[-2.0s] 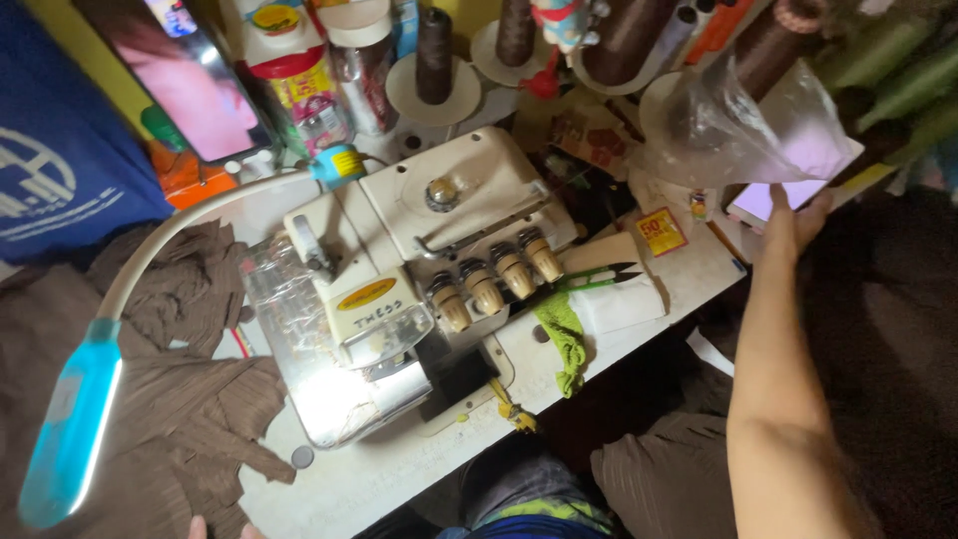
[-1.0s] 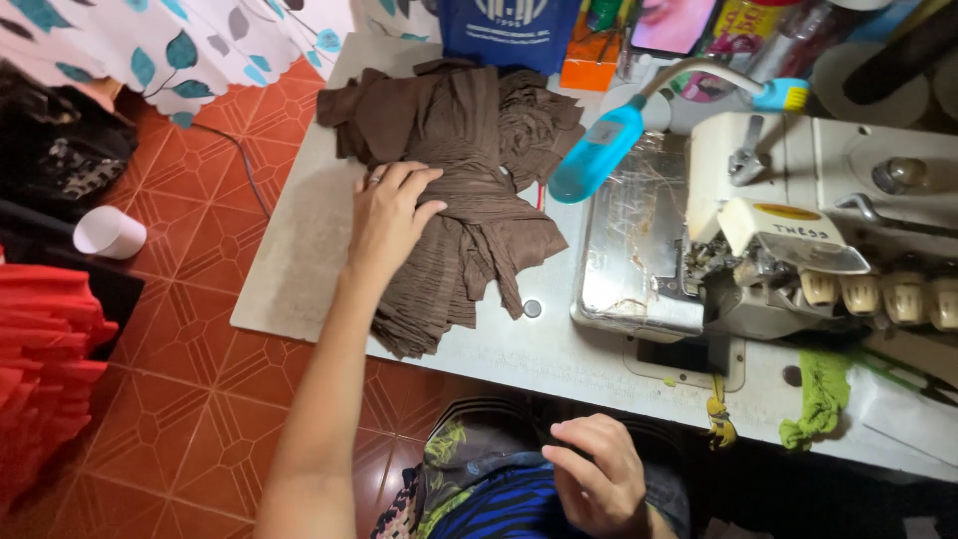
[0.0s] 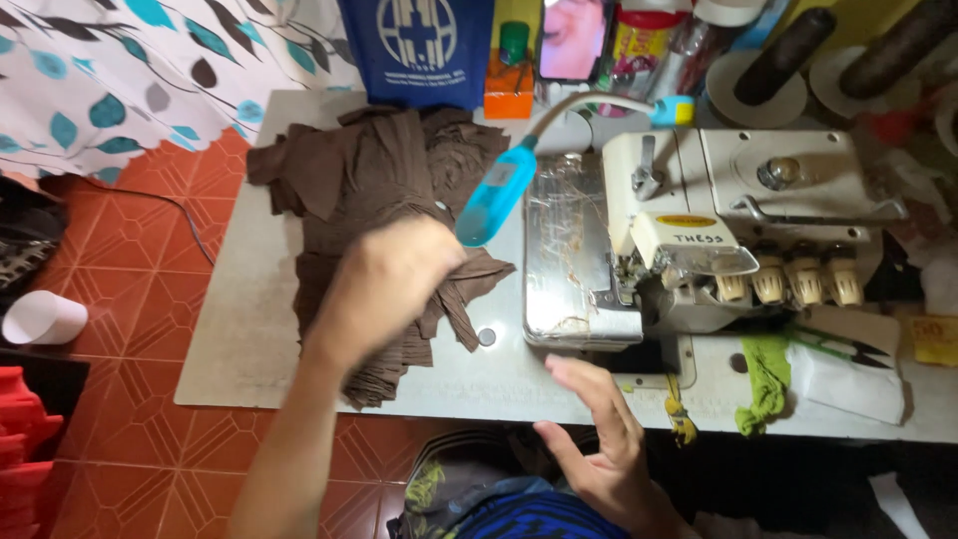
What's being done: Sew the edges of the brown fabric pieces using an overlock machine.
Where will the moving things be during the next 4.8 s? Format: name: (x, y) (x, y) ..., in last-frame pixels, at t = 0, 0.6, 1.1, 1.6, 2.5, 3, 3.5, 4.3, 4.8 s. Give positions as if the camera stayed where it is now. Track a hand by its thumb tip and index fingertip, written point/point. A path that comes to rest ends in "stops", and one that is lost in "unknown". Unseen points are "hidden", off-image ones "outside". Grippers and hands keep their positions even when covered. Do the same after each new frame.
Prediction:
brown pleated fabric strip: (446, 284) (531, 398) (581, 379) (584, 376) (593, 367) (586, 341) (582, 291) (596, 244) (581, 232)
left hand: (450, 256)/(457, 257) (546, 395)/(556, 352) (598, 329)/(614, 287) (575, 346)/(599, 322) (571, 359)/(589, 324) (591, 320)/(576, 263) (583, 257)/(588, 197) (574, 150)/(522, 171) (522, 126)/(525, 132)
right hand: (540, 423)/(555, 372) (535, 434)/(538, 412) (570, 423)/(561, 407) (565, 445)/(553, 443) (580, 453)/(597, 405) (583, 428)/(596, 384) (594, 391)/(604, 350) (615, 365)/(621, 322) (620, 423)/(611, 381)

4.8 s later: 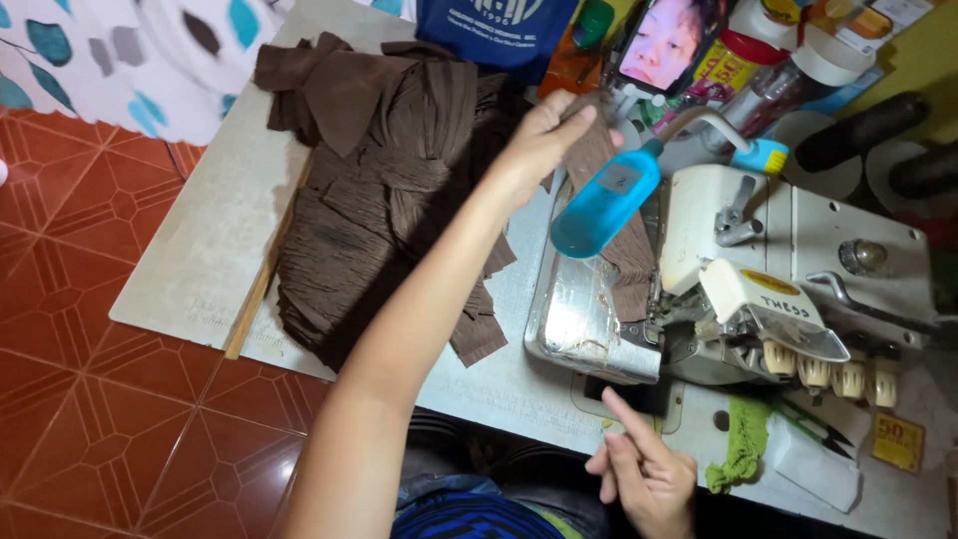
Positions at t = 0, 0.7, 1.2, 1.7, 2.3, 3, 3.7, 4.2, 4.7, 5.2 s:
brown pleated fabric strip: (623, 240) (650, 210) (607, 213) (617, 215) (693, 262) stops
brown pleated fabric strip: hidden hidden hidden hidden hidden hidden (625, 495) (631, 399) (636, 414) (639, 417)
left hand: (592, 111)/(592, 119) (513, 105)/(514, 93) (469, 94)/(464, 82) (477, 68)/(463, 52) (478, 306)/(478, 281) (430, 168)/(397, 159) (602, 499)/(597, 474) (642, 361)/(651, 345) (605, 413)/(646, 381) (602, 394)/(643, 358)
right hand: (611, 438)/(612, 395) (679, 440)/(673, 413) (637, 444)/(632, 416) (616, 442)/(609, 416) (562, 458)/(554, 433) (557, 463)/(550, 437) (543, 492)/(559, 459) (588, 398)/(595, 386) (577, 435)/(582, 405) (601, 453)/(639, 400)

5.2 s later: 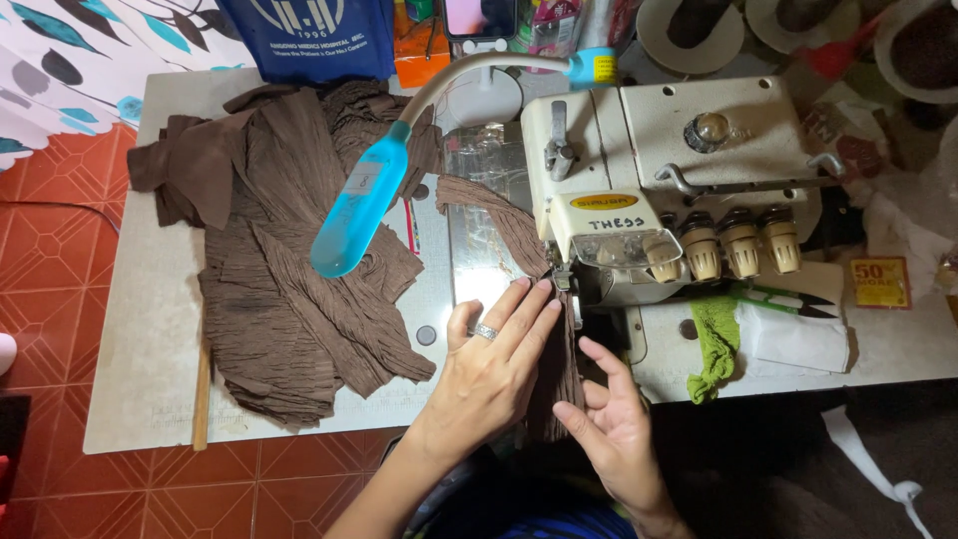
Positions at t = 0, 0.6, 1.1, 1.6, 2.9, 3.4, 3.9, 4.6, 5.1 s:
brown pleated fabric strip: (555, 367) (543, 333) (535, 281) (515, 220) (508, 181) stops
brown pleated fabric strip: hidden hidden hidden hidden hidden (341, 292) (368, 237) (570, 333) (569, 343)
left hand: (527, 355)/(553, 305) (546, 305)/(527, 243) (531, 213)/(530, 158) (512, 153)/(503, 99) (440, 365)/(431, 337) (331, 262)/(304, 279) (358, 265)/(337, 258) (566, 438)/(576, 393) (580, 390)/(575, 324)
right hand: (561, 407)/(585, 341) (551, 410)/(554, 371) (553, 376)/(557, 336) (547, 328)/(540, 302) unknown

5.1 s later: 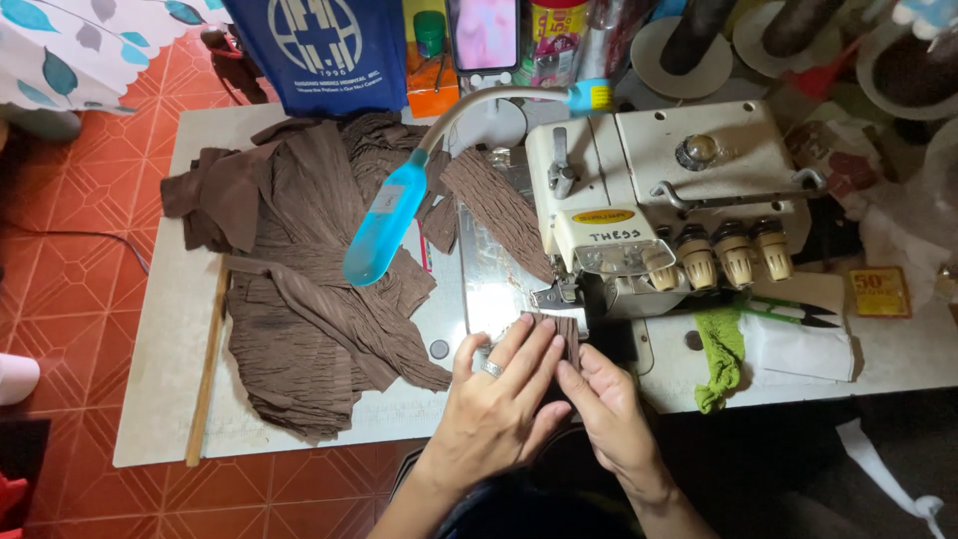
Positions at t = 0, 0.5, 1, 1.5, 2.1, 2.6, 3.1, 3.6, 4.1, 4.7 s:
brown pleated fabric strip: (560, 359) (570, 362) (557, 351) (546, 324) (521, 253) (522, 214) (471, 226) stops
left hand: (567, 404)/(561, 340) (566, 380)/(562, 312) (561, 339)/(546, 273) (541, 263)/(543, 204) (527, 175)/(501, 143) (491, 128)/(480, 122) (404, 244)/(398, 234) (406, 367)/(378, 353) (351, 322)/(336, 346) (279, 322)/(299, 273)
right hand: (557, 365)/(541, 337) (564, 419)/(593, 356) (565, 412)/(571, 367) (559, 401)/(568, 358) (554, 351)/(555, 310) (551, 345)/(558, 292) (544, 457)/(526, 439) (521, 456)/(505, 437) (524, 456)/(506, 437) (360, 362)/(365, 349)

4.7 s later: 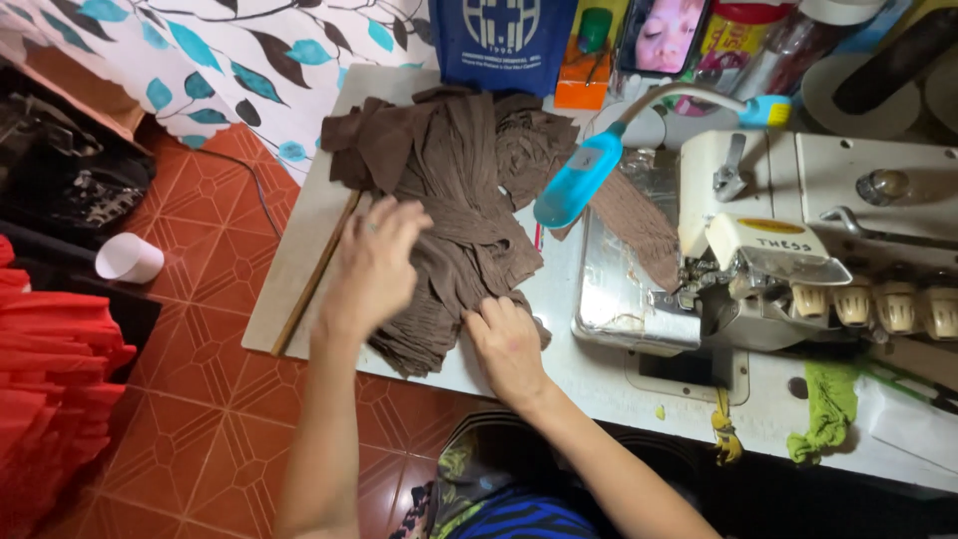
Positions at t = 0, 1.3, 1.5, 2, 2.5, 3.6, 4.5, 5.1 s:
brown pleated fabric strip: hidden (645, 393) (643, 380) (654, 365) (668, 361) (646, 259) (650, 215) (650, 215)
left hand: (405, 267)/(434, 227) (651, 351)/(656, 348) (662, 330)/(645, 322) (662, 304)/(649, 288) (670, 353)/(669, 325) (653, 201)/(655, 159) (417, 180)/(387, 181) (454, 196)/(456, 198)
right hand: (465, 324)/(472, 313) (614, 407)/(615, 381) (619, 402)/(609, 381) (626, 424)/(620, 391) (643, 427)/(676, 376) (648, 365)/(655, 327) (622, 442)/(612, 397) (622, 437)/(617, 404)

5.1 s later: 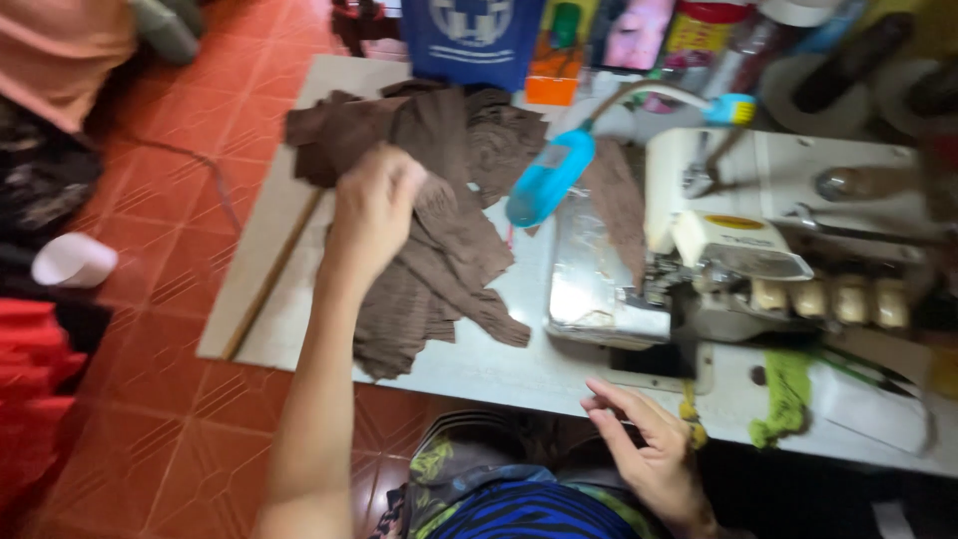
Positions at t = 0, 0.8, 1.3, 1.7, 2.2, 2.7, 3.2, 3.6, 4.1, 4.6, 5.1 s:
brown pleated fabric strip: (440, 217) (635, 371) (640, 382) (636, 360) (641, 333) (633, 258) (622, 222) stops
brown pleated fabric strip: hidden hidden hidden hidden hidden hidden hidden hidden hidden (423, 260) (481, 308)
left hand: (423, 186)/(425, 188) (638, 372)/(646, 326) (638, 375)/(651, 321) (642, 363)/(642, 296) (642, 285)/(632, 218) (625, 205)/(605, 157) (605, 159)/(568, 172) (531, 171)/(527, 150) (403, 250)/(389, 225) (375, 226)/(376, 227) (484, 317)/(511, 309)
right hand: (596, 417)/(590, 384) (606, 419)/(599, 412) (624, 419)/(611, 420) (623, 427)/(662, 369) (617, 415)/(629, 376) (628, 359)/(634, 324) (631, 343)/(639, 298) (608, 408)/(609, 359) (572, 437)/(556, 414) (566, 442)/(549, 426) (590, 429)/(591, 389)

